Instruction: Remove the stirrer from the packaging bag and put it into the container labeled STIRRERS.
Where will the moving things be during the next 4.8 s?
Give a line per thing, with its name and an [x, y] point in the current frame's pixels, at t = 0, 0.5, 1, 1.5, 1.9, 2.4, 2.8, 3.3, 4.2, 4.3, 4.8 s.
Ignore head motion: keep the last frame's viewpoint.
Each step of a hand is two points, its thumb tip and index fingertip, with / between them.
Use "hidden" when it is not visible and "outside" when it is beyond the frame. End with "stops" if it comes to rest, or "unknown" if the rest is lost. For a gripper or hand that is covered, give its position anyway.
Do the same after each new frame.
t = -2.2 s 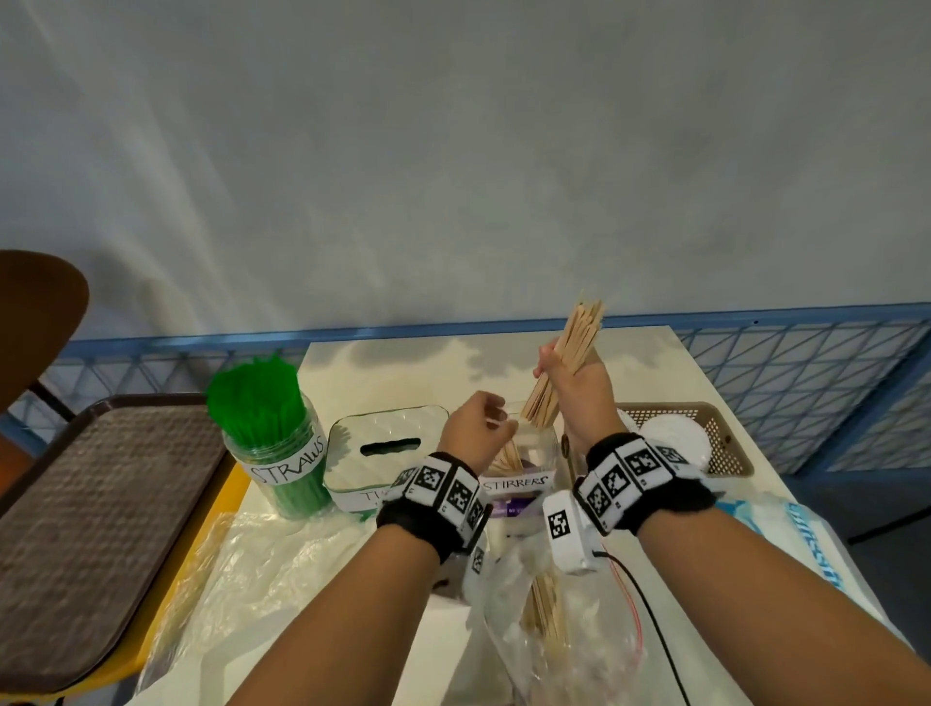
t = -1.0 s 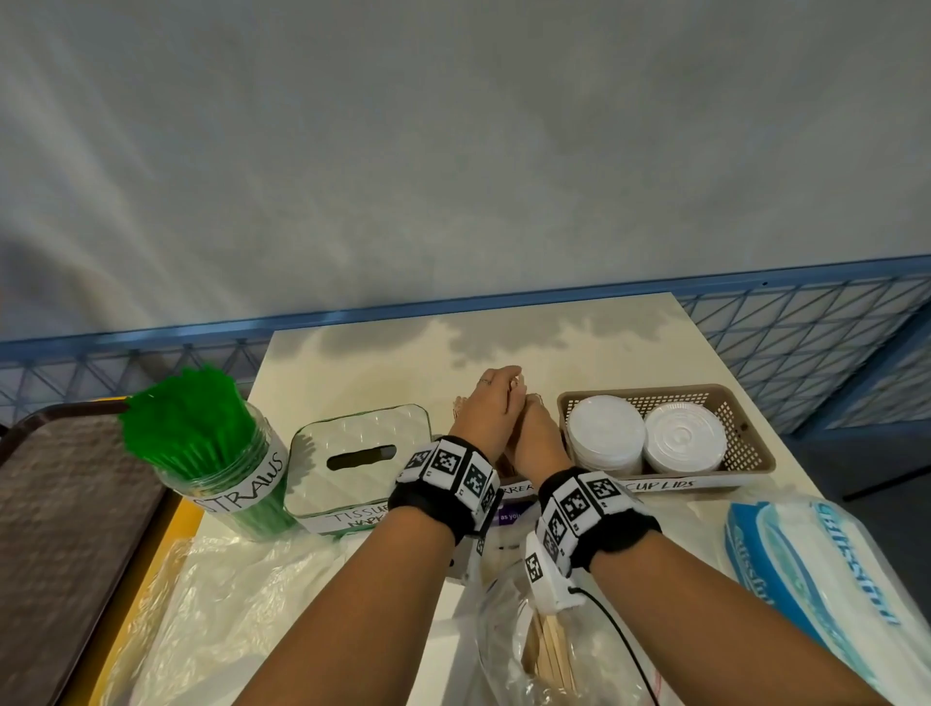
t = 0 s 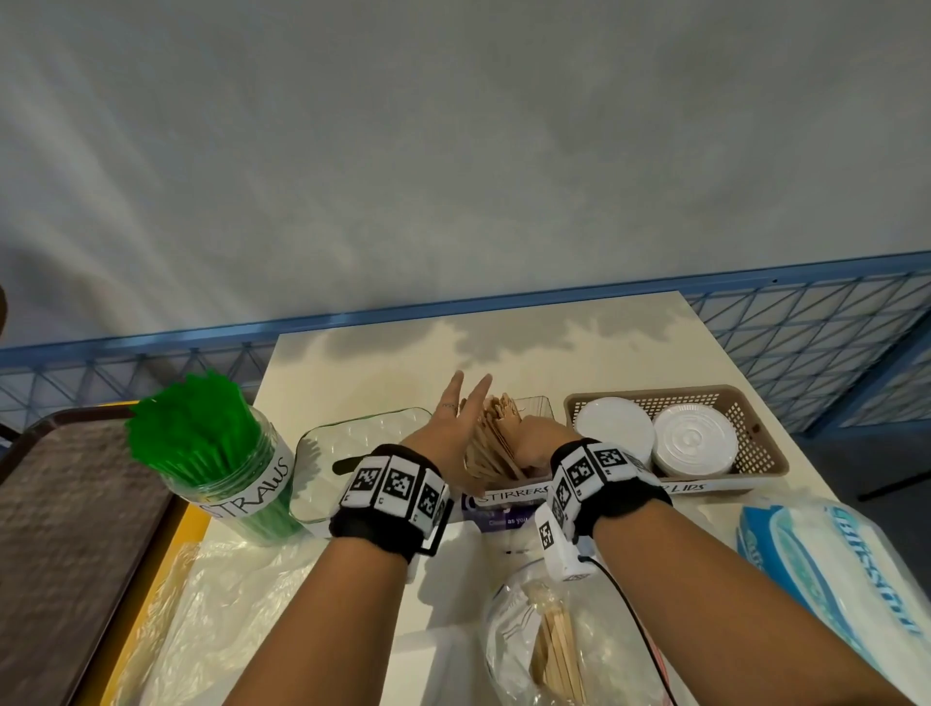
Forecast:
bundle of wooden stirrers: hidden hidden hidden hidden hidden hidden hidden [555, 630] [571, 623] [580, 617] [614, 613]
clear zip bag with white label and red-blue seal: [567, 638] [567, 638] [567, 638] [567, 638] [567, 638] [571, 651] [568, 652] [577, 638] [567, 613] [566, 608] [557, 621]
left hand: [484, 494]/[490, 375] [485, 464]/[481, 382] [518, 435]/[495, 371] [506, 432]/[520, 385] [506, 422]/[498, 380] [525, 483]/[508, 497] [527, 618]/[507, 577] [530, 575]/[523, 572] [504, 557]/[525, 513] [516, 555]/[525, 526] [515, 542]/[522, 492]
right hand: [525, 453]/[524, 461] [518, 480]/[511, 462] [503, 470]/[505, 465] [522, 438]/[526, 456] [532, 441]/[527, 438] [561, 534]/[556, 553] [569, 656]/[562, 647] [551, 659]/[564, 620] [547, 623]/[550, 586] [552, 613]/[556, 573] [595, 565]/[594, 535]

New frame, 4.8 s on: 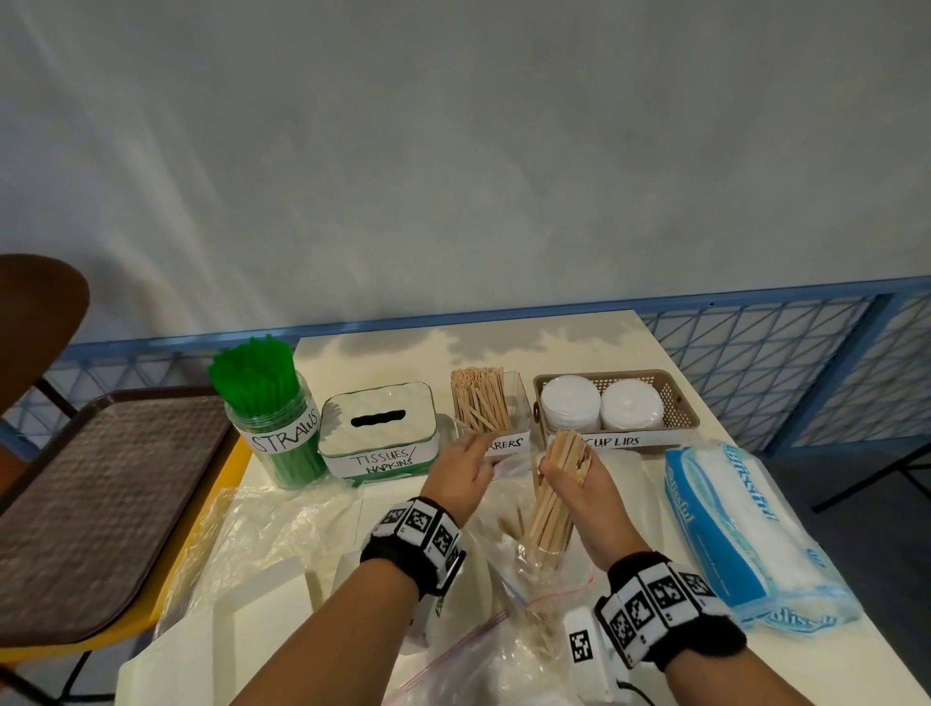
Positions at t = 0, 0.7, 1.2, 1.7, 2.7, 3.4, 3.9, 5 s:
bundle of wooden stirrers: [557, 492] [563, 448] [566, 409] [564, 373] [529, 344] [506, 374] [505, 373] [487, 398]
left hand: [490, 455]/[497, 426] [568, 505]/[566, 468] [570, 468]/[561, 423] [487, 407]/[549, 458] [507, 408]/[491, 346] [510, 422]/[488, 359] [514, 393]/[497, 343] [491, 418]/[473, 354]
right hand: [544, 458]/[544, 443] [555, 406]/[553, 396] [541, 387]/[547, 385] [538, 344]/[546, 336] [506, 334]/[514, 331] [489, 372]/[505, 355] [500, 371]/[499, 345] [495, 375]/[480, 351]

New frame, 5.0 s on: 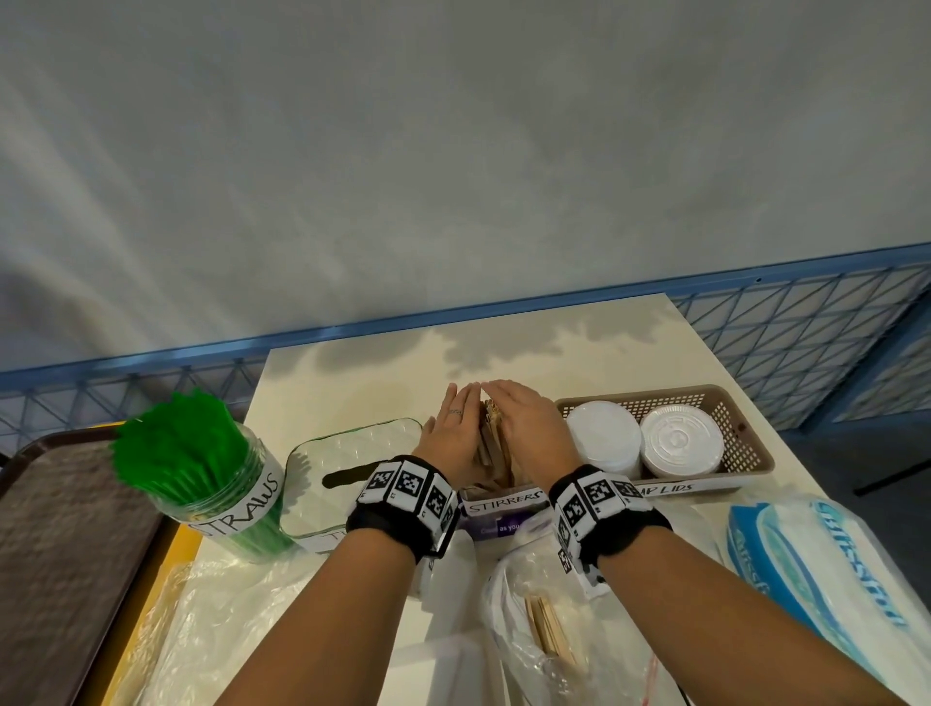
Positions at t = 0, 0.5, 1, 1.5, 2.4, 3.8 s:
bundle of wooden stirrers: [550, 635] [550, 635] [550, 635] [550, 635] [537, 595] [635, 453]
clear zip bag with white label and red-blue seal: [560, 623] [560, 623] [560, 623] [560, 623] [577, 638] [550, 627]
left hand: [500, 470]/[472, 383] [459, 499]/[452, 435] [457, 449]/[462, 446] [478, 448]/[454, 424] [524, 595]/[520, 578] [531, 533]/[513, 499]
right hand: [502, 411]/[481, 377] [497, 426]/[489, 416] [483, 477]/[477, 472] [487, 475]/[479, 470] [549, 658]/[552, 612] [671, 434]/[660, 458]

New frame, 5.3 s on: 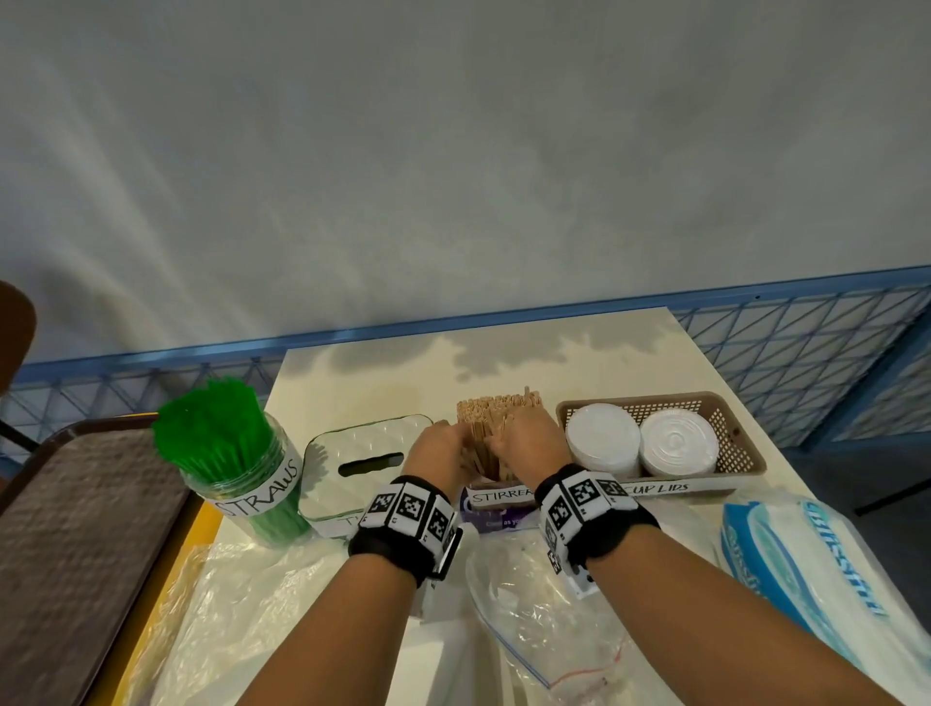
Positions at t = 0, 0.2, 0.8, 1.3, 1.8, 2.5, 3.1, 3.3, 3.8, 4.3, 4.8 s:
left hand: [474, 467]/[470, 444] [478, 461]/[476, 451] [464, 438]/[472, 435] [489, 452]/[496, 397] [503, 447]/[514, 399] [467, 422]/[478, 396] [482, 430]/[496, 383] [477, 435]/[508, 384] [492, 449]/[490, 392] [499, 432]/[503, 393] [503, 422]/[492, 385]
right hand: [489, 427]/[507, 441] [484, 462]/[502, 469] [506, 459]/[506, 471] [503, 437]/[504, 449] [512, 446]/[509, 450] [480, 487]/[477, 474] [496, 439]/[492, 451] [502, 448]/[490, 443] [498, 430]/[494, 421] [527, 407]/[512, 383] [521, 398]/[529, 362]

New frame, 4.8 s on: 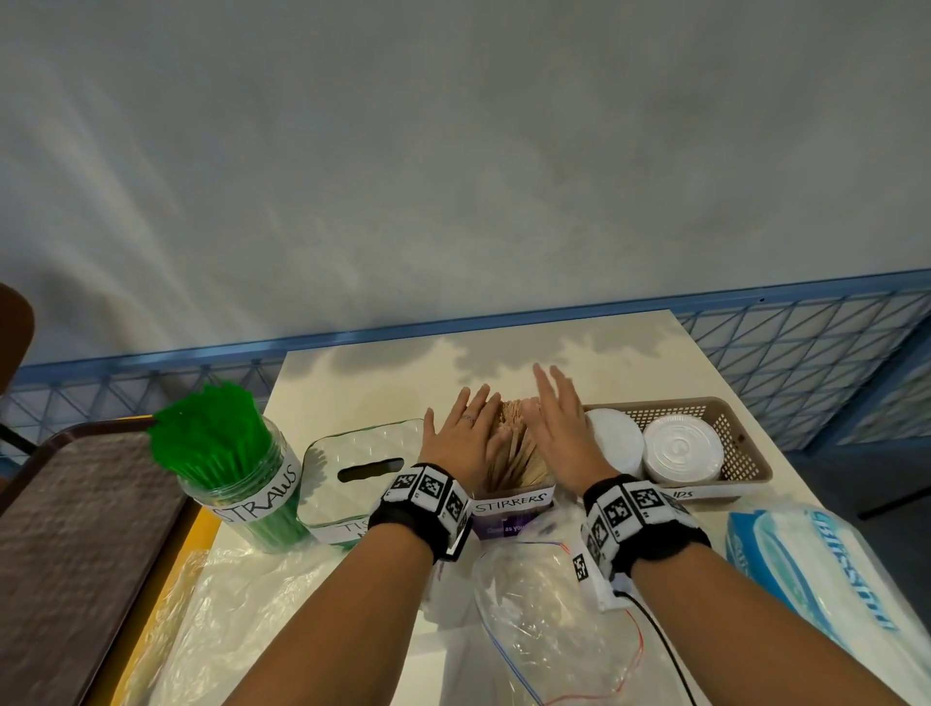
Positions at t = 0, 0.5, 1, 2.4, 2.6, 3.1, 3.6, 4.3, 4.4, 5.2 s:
clear zip bag with white label and red-blue seal: [556, 619] [556, 619] [554, 655] [533, 495] [516, 489] [531, 506] [550, 544] [585, 518] [567, 482] [527, 542]
left hand: [505, 428]/[493, 390] [499, 409]/[486, 392] [498, 604]/[512, 573] [443, 492]/[472, 505] [515, 550]/[515, 563] [438, 547]/[426, 555] [340, 458]/[382, 442] [395, 524]/[396, 483] [352, 499]/[360, 493] [308, 467]/[321, 462]
right hand: [523, 404]/[531, 367] [530, 415]/[536, 404] [558, 605]/[534, 589] [626, 503]/[639, 489] [619, 501]/[627, 470] [690, 491]/[628, 459] [680, 481]/[651, 500] [806, 433]/[795, 437] [801, 441]/[796, 439] [682, 402]/[668, 412]

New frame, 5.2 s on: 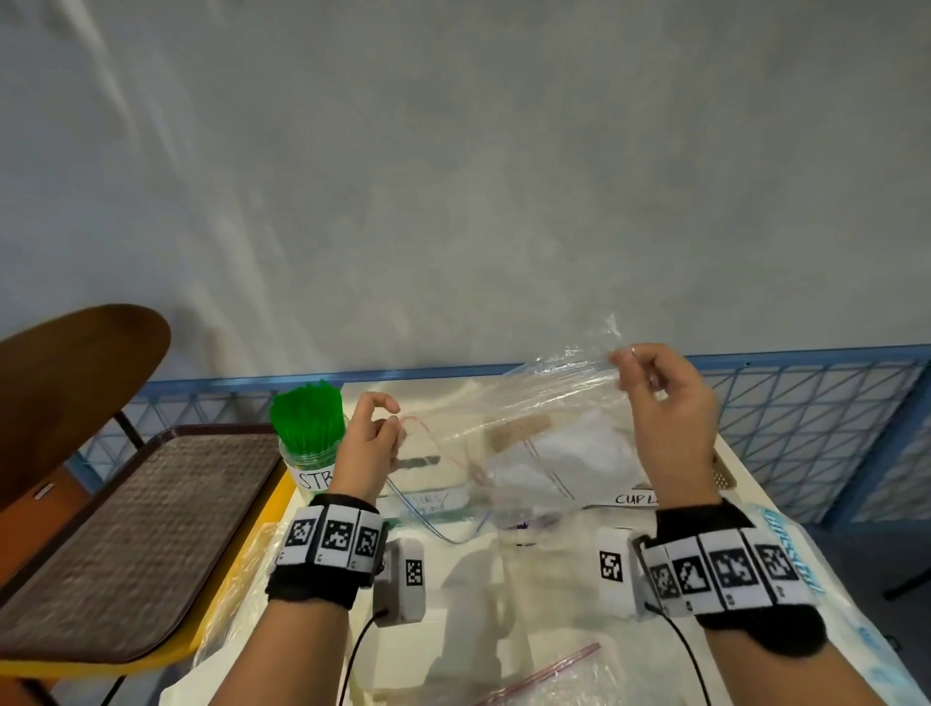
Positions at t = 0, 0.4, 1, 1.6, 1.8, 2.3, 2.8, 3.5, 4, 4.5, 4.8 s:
clear zip bag with white label and red-blue seal: [531, 444] [509, 445] [502, 464] [505, 450] [516, 459] [510, 559] outside outside outside outside outside
left hand: [395, 414]/[406, 407] [496, 399]/[499, 406] [391, 355]/[420, 389] [424, 438]/[425, 440] [423, 432]/[425, 444] [402, 564]/[379, 594] outside outside outside outside/[430, 705] outside
right hand: [613, 356]/[606, 362] [538, 387]/[536, 379] [635, 362]/[614, 362] [607, 428]/[609, 415] [633, 447]/[622, 466] [621, 552]/[631, 566] outside outside outside/[547, 655] outside/[555, 647] outside/[554, 635]

